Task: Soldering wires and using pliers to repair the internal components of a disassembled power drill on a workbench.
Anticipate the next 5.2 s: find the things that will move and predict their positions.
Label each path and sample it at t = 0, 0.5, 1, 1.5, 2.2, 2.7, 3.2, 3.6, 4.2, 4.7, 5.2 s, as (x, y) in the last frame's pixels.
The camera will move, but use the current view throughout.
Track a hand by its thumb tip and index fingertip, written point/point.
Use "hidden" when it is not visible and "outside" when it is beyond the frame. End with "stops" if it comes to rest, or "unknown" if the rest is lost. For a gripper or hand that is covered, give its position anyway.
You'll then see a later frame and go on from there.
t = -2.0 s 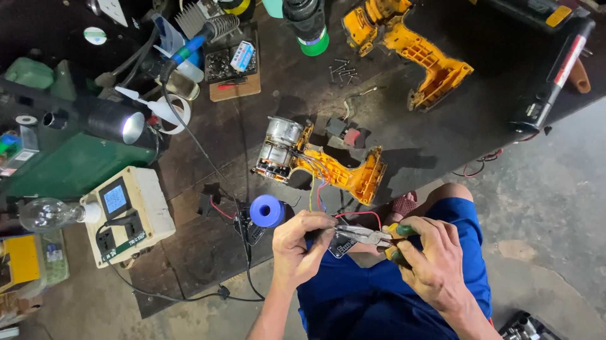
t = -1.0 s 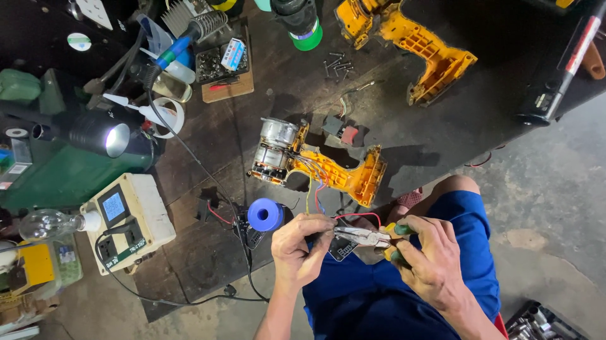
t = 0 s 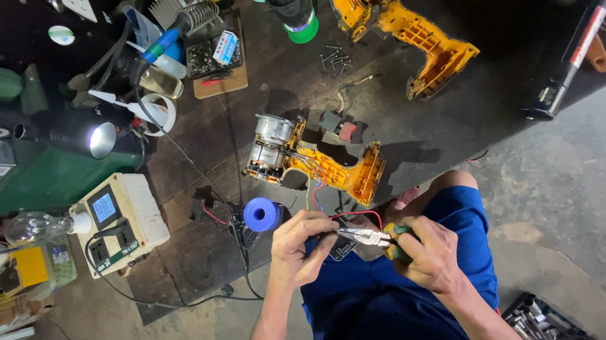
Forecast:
pliers with green and yellow handles: (388, 239) (386, 235) (387, 231) (392, 223) (390, 224) (389, 223) (388, 223) (388, 226) (386, 228) stops
left hand: (332, 233)/(335, 228) (334, 233)/(336, 232) (335, 229)/(337, 228) (335, 224)/(333, 220) (334, 224)/(332, 217) (334, 223)/(331, 217) (334, 224)/(331, 216) (334, 224)/(331, 219) (330, 224)/(331, 222) stops
right hand: (390, 241)/(402, 239) (398, 234)/(395, 215) (379, 226)/(396, 208) (373, 233)/(413, 196) (373, 232)/(411, 195) (372, 231)/(411, 194) (371, 231)/(409, 195) (377, 223)/(408, 203) (390, 225)/(409, 207) (403, 232)/(408, 204) (402, 235)/(406, 207)

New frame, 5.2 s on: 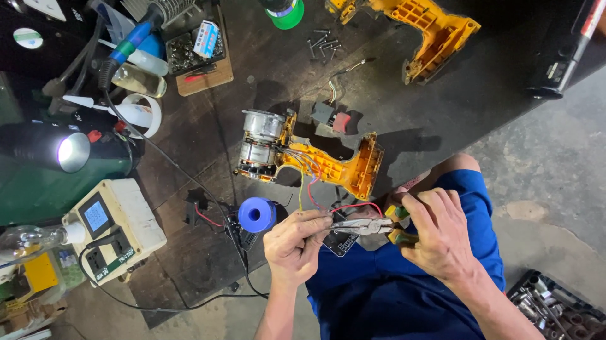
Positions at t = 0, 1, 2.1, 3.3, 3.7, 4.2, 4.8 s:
pliers with green and yellow handles: (386, 226) (386, 220) (387, 219) (437, 192) (498, 68) (493, 66) (493, 66)
right hand: (403, 226)/(406, 198) (375, 222)/(399, 197) (384, 212)/(409, 200) (428, 205)/(434, 180) (468, 97)/(534, 70) (337, 261)/(364, 214) (343, 261)/(352, 216)

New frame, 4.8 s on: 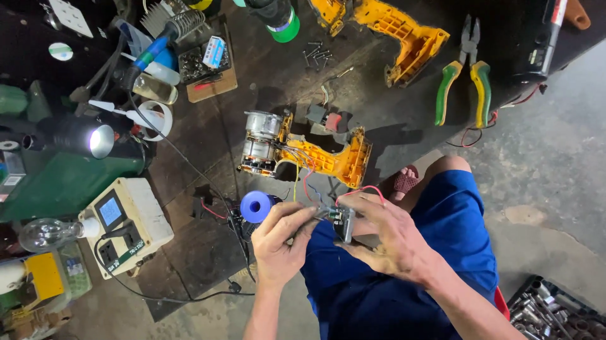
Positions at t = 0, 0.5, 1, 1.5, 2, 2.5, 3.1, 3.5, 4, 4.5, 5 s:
black circuit board with wires: (342, 223) (328, 220) (324, 214) (327, 211) (326, 210) (327, 209) (327, 208) (327, 210) (332, 212) (335, 210) (339, 210)
left hand: (315, 217)/(314, 210) (306, 217)/(316, 215) (317, 214)/(318, 213) (317, 210)/(321, 210) (317, 209)/(323, 210) (321, 210)/(323, 208) (320, 210)/(323, 210) (316, 210)/(322, 210) (315, 211)/(325, 207) stops
right hand: (336, 247)/(343, 203) (337, 245)/(334, 200) (343, 236)/(333, 192) (350, 227)/(335, 186) (347, 229)/(335, 187) (357, 223)/(334, 187) (338, 232)/(332, 187) (339, 236)/(332, 190) (344, 240)/(338, 190) stops

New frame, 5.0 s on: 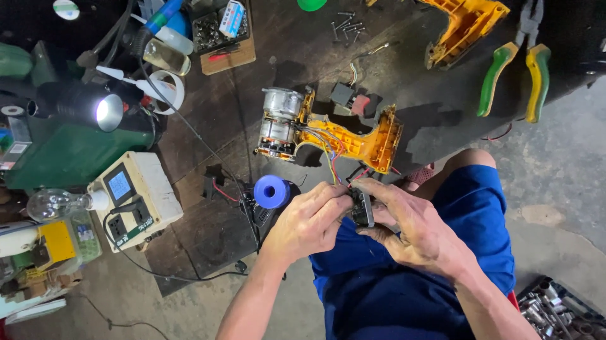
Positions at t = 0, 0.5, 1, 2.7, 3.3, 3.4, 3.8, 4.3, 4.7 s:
black circuit board with wires: (362, 207) (347, 182) (352, 181) (326, 200) (395, 181) (396, 181) (395, 179) (398, 175) (401, 175)
blue and green soldering iron: (169, 10) (169, 10) (169, 10) (409, 184) (511, 237) (502, 237) (483, 230) (480, 221) (477, 220)
left hand: (337, 204)/(347, 203) (326, 197)/(336, 186) (333, 191)/(345, 184) (246, 267)/(240, 262) (357, 194)/(365, 180) (359, 193)/(364, 182) (362, 193)/(365, 182) (364, 192)/(366, 180) (368, 192)/(368, 180)
right hand: (361, 234)/(362, 183) (366, 191)/(359, 160) (374, 192)/(364, 176) (388, 198)/(385, 159) (513, 237)/(494, 220) (499, 235)/(487, 219) (470, 227)/(467, 215) (466, 221)/(465, 206) (462, 216)/(462, 207)

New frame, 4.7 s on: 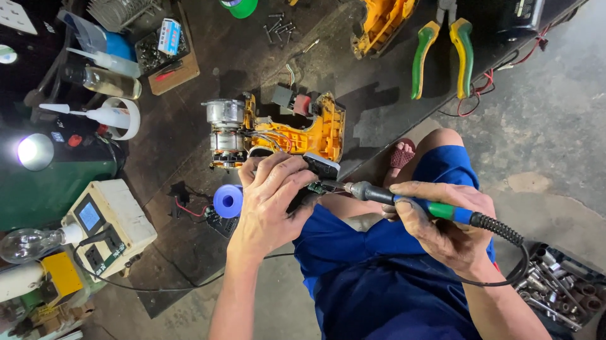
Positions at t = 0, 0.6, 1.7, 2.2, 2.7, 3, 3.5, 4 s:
blue and green soldering iron: (413, 204) (411, 203) (405, 209) (401, 201) (397, 203) (395, 207) (394, 213) (392, 215)
right hand: (400, 202)/(401, 192) (395, 197)/(396, 189) (387, 207)/(389, 195) (384, 199)/(388, 189) (378, 204)/(379, 193) (379, 204)/(377, 194) (378, 212)/(390, 194) (374, 213)/(378, 197)

